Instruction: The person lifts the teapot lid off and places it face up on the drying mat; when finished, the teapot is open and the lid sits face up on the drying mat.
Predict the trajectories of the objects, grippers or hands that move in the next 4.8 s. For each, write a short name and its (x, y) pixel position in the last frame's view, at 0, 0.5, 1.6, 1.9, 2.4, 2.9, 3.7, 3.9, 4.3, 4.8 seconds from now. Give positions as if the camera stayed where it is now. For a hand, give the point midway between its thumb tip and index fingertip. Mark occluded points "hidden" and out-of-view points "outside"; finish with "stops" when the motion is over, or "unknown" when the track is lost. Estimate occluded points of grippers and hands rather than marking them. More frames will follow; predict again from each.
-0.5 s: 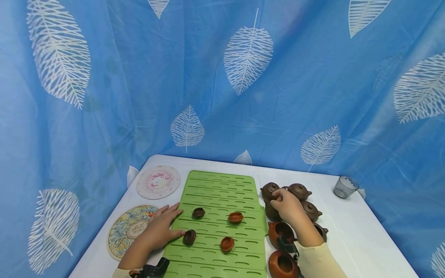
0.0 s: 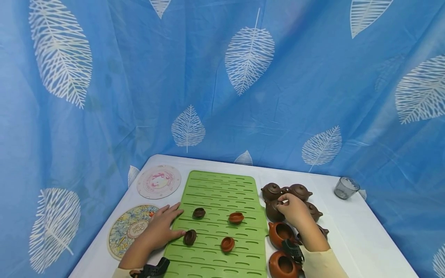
dark brown teapot lid: (277, 205) (277, 205) (272, 199) (265, 193) (246, 189) (236, 197) (237, 202) stops
right hand: (281, 205) (281, 205) (275, 201) (268, 197) (249, 191) (240, 199) (243, 203) (244, 199) (252, 194) (285, 187)

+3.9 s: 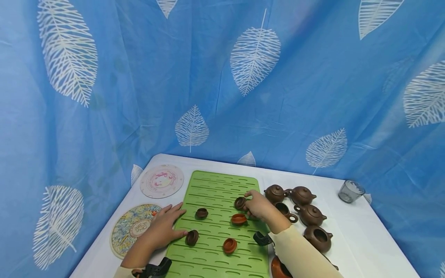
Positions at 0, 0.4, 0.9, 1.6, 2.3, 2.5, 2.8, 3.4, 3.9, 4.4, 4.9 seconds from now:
dark brown teapot lid: (313, 212) (313, 212) (313, 212) (313, 212) (312, 211) (313, 212) (313, 209) (309, 201) (297, 197) (271, 188) (245, 185)
right hand: (246, 200) (255, 195) (288, 189) (312, 199) (317, 211) (318, 212) (318, 206) (311, 204) (298, 199) (274, 191) (247, 188)

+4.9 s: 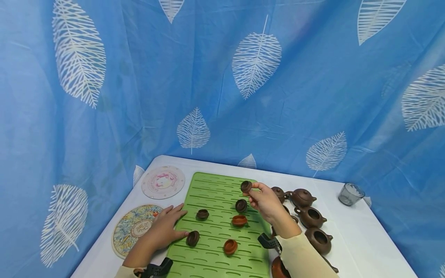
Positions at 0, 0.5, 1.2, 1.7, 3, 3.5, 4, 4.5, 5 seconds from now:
dark brown teapot lid: (246, 186) (228, 184) (209, 192) (205, 200) stops
right hand: (248, 189) (230, 186) (211, 194) (209, 201) (211, 201) (224, 184) (262, 178) (274, 187) (278, 191)

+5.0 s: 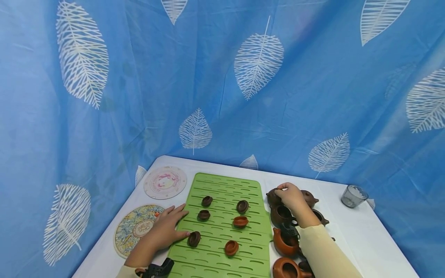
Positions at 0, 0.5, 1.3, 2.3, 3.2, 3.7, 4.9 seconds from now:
dark brown teapot lid: (277, 192) (278, 192) (280, 186) (275, 183) (252, 179) (244, 185) (245, 190)
right hand: (279, 192) (282, 193) (286, 188) (277, 185) (253, 181) (246, 187) (250, 193)

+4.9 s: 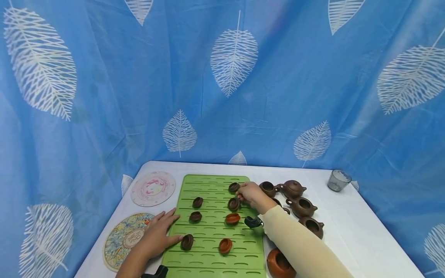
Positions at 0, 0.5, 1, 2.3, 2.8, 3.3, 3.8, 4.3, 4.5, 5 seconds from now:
dark brown teapot lid: (293, 185) (293, 185) (293, 185) (293, 184) (297, 177) (297, 179) (278, 174) (247, 172) (238, 171) (218, 173)
right hand: (239, 190) (264, 186) (297, 179) (298, 182) (300, 179) (301, 180) (281, 175) (251, 172) (241, 171) (221, 174)

